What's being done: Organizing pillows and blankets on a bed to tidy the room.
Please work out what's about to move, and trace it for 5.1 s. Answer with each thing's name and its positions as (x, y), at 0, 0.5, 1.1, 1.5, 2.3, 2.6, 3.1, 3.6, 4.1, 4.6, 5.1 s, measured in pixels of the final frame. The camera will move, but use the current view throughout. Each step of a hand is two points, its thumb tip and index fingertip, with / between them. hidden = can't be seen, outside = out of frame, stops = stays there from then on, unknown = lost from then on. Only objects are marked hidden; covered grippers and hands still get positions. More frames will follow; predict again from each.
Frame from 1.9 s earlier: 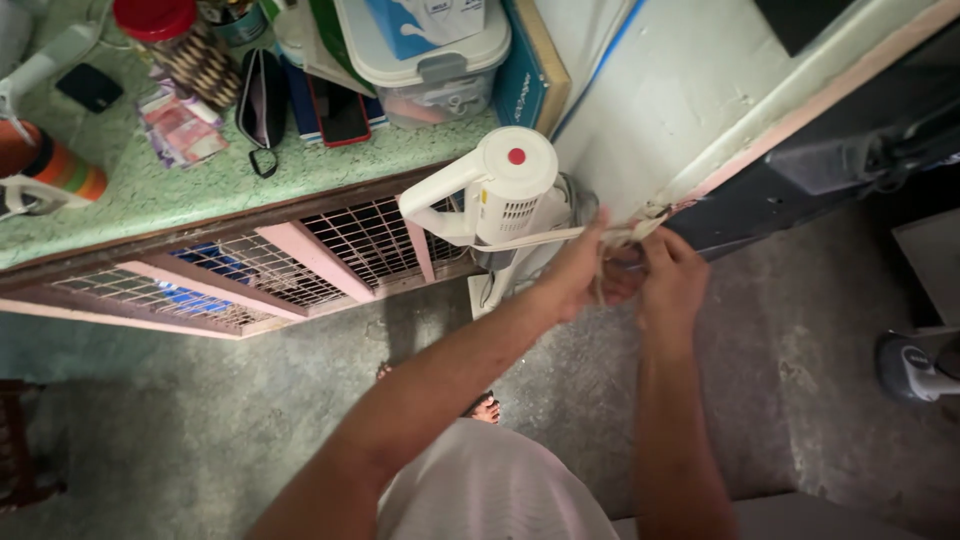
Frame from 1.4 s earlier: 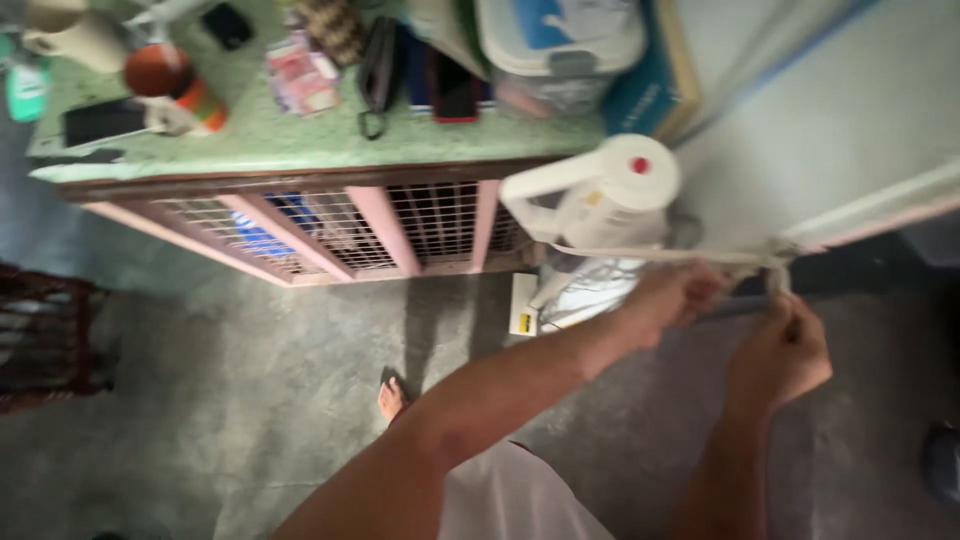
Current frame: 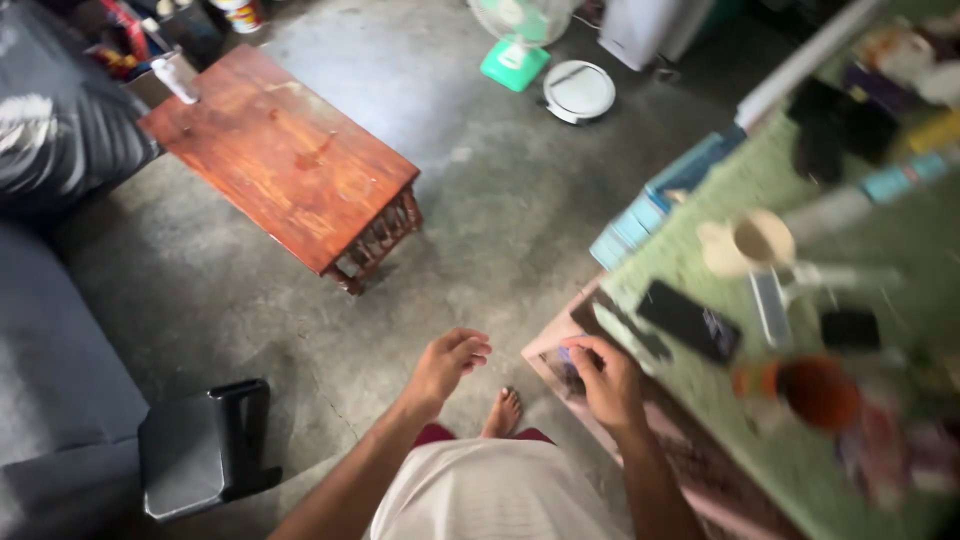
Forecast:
left hand: (465, 357)/(474, 358) (597, 310)/(594, 316) (414, 268)/(400, 262) (508, 156)/(498, 147) (498, 125)/(484, 128) (506, 165)/(492, 170) (312, 292)/(306, 290) (274, 305)/(270, 297) (142, 345)/(141, 329) outside outside
right hand: (559, 391)/(553, 384) (594, 388)/(599, 381) (317, 236)/(318, 240) (440, 35)/(431, 45) outside (467, 15)/(464, 33) (346, 102)/(342, 107) (211, 264)/(207, 265) (58, 288)/(41, 289) outside outside

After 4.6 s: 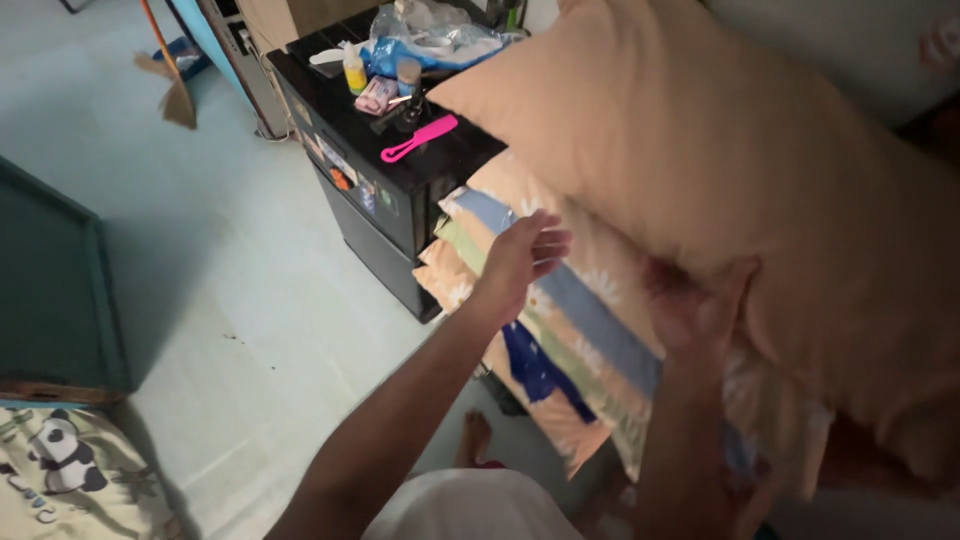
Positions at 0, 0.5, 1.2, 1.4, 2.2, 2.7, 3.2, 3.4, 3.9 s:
long tan pillow: (727, 187) (714, 160) (410, 93) (182, 127) outside outside outside outside outside
left hand: (539, 215)/(560, 223) (584, 123)/(588, 131) (305, 213)/(319, 188) (202, 342)/(206, 308) outside outside outside outside outside
right hand: (756, 259)/(705, 232) (725, 259)/(712, 244) (523, 198)/(516, 188) (372, 190)/(361, 182) (49, 452)/(62, 457) outside outside outside outside

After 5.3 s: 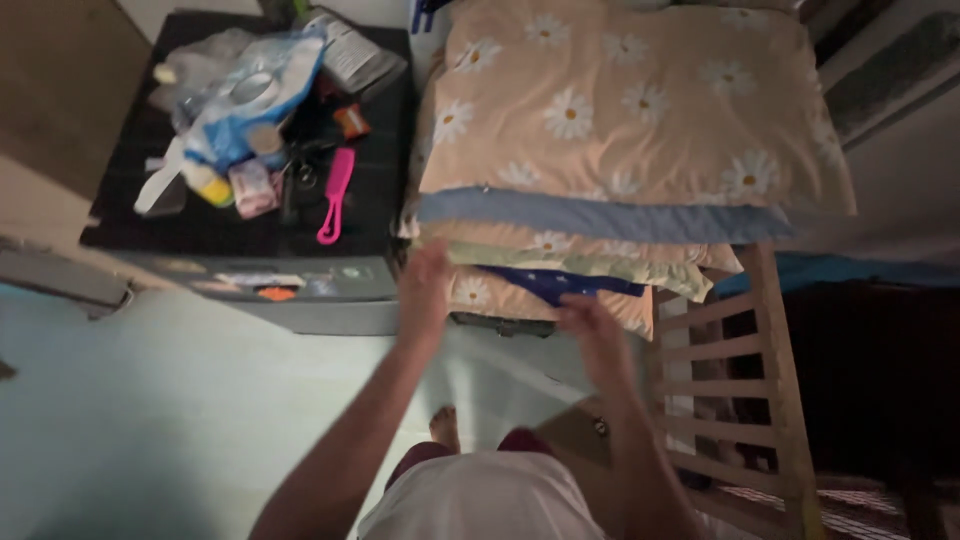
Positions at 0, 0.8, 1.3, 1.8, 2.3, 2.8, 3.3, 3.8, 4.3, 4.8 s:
peach daisy pillow: (622, 105) (599, 96) (584, 137) (383, 278) outside outside outside outside stops
left hand: (449, 264)/(446, 244) (455, 67)/(425, 69) (395, 113)/(375, 92) (236, 507)/(217, 503) outside outside outside outside outside outside
right hand: (569, 314)/(563, 303) (752, 116)/(791, 105) (774, 121)/(797, 111) unknown

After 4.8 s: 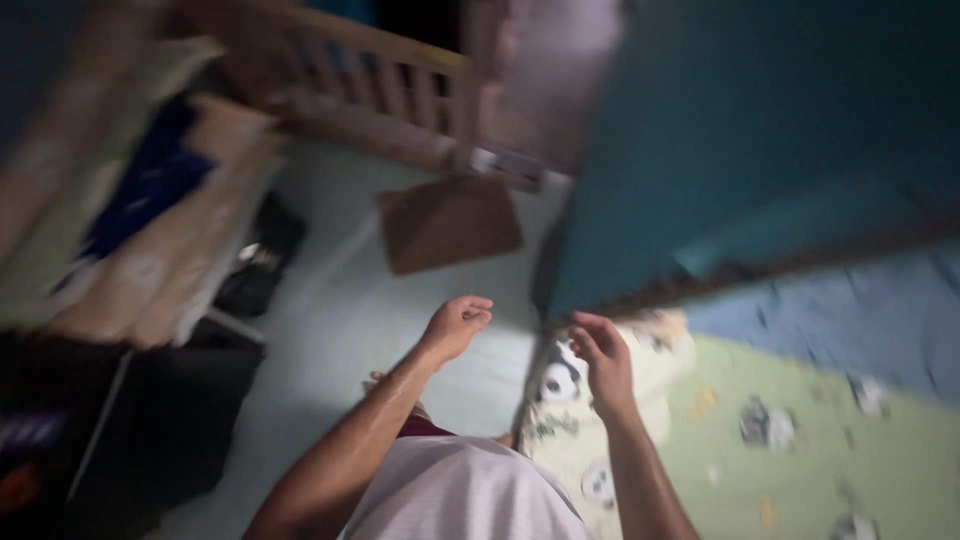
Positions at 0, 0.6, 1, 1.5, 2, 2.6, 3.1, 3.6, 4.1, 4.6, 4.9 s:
blue pillow: hidden outside outside outside outside (242, 72) (458, 129) (609, 285) (775, 338) (889, 176) (780, 149)
left hand: (487, 317)/(489, 305) (151, 295)/(156, 287) outside outside outside (129, 84)/(98, 68) (427, 156)/(438, 129) (596, 312)/(604, 316) (660, 304)/(705, 289) (673, 270)/(710, 246) (654, 266)/(684, 241)
right hand: (578, 333)/(575, 320) (328, 230)/(324, 222) (188, 117)/(182, 108) outside outside (412, 156)/(396, 154) (515, 238)/(513, 241) (623, 331)/(606, 328) (754, 351)/(752, 353) (864, 232)/(846, 222) (714, 290)/(708, 291)

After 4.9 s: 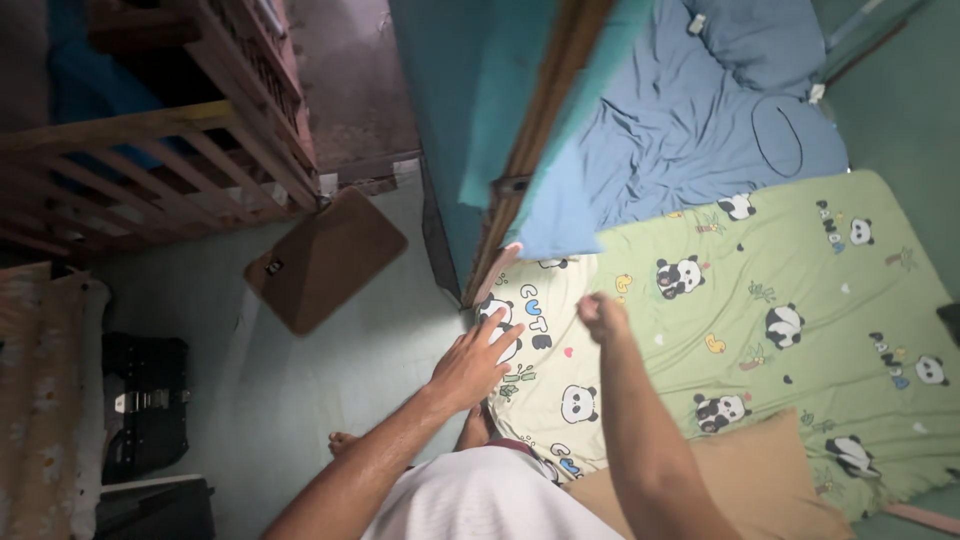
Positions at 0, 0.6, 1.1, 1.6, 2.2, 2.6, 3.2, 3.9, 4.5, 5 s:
peach daisy pillow: outside outside outside outside outside outside (379, 369) (691, 266) (639, 124) (577, 174)
left hand: (509, 364)/(523, 321) (260, 386)/(268, 379) outside outside outside outside (353, 411)/(369, 402) (527, 309)/(542, 280) (522, 298)/(531, 266) (441, 307)/(436, 279)
right hand: (596, 291)/(593, 290) (429, 340)/(429, 337) (134, 375)/(125, 373) outside outside (129, 332)/(144, 318) (417, 366)/(408, 363) (687, 269)/(688, 264) (697, 244)/(691, 243) (521, 287)/(518, 286)

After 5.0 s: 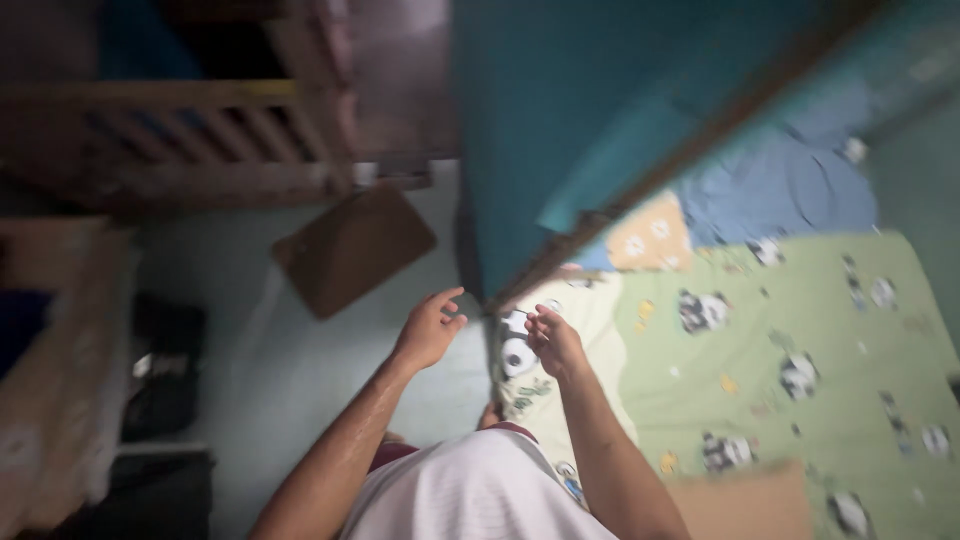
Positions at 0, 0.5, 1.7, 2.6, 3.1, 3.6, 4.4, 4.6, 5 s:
green panda pillow: outside outside outside outside (142, 250) (460, 310) (795, 159) (718, 141) (633, 179)
left hand: (462, 323)/(459, 293) (143, 476)/(134, 462) outside outside (225, 315)/(236, 303) (481, 343)/(491, 341) (541, 296)/(564, 271) (535, 297)/(556, 272) (501, 298)/(515, 272)
right hand: (541, 311)/(537, 310) (328, 346)/(324, 339) outside (261, 220)/(284, 215) (332, 261)/(306, 265) (512, 338)/(507, 336) (804, 183)/(787, 169) (747, 214)/(742, 221) (584, 284)/(577, 283)

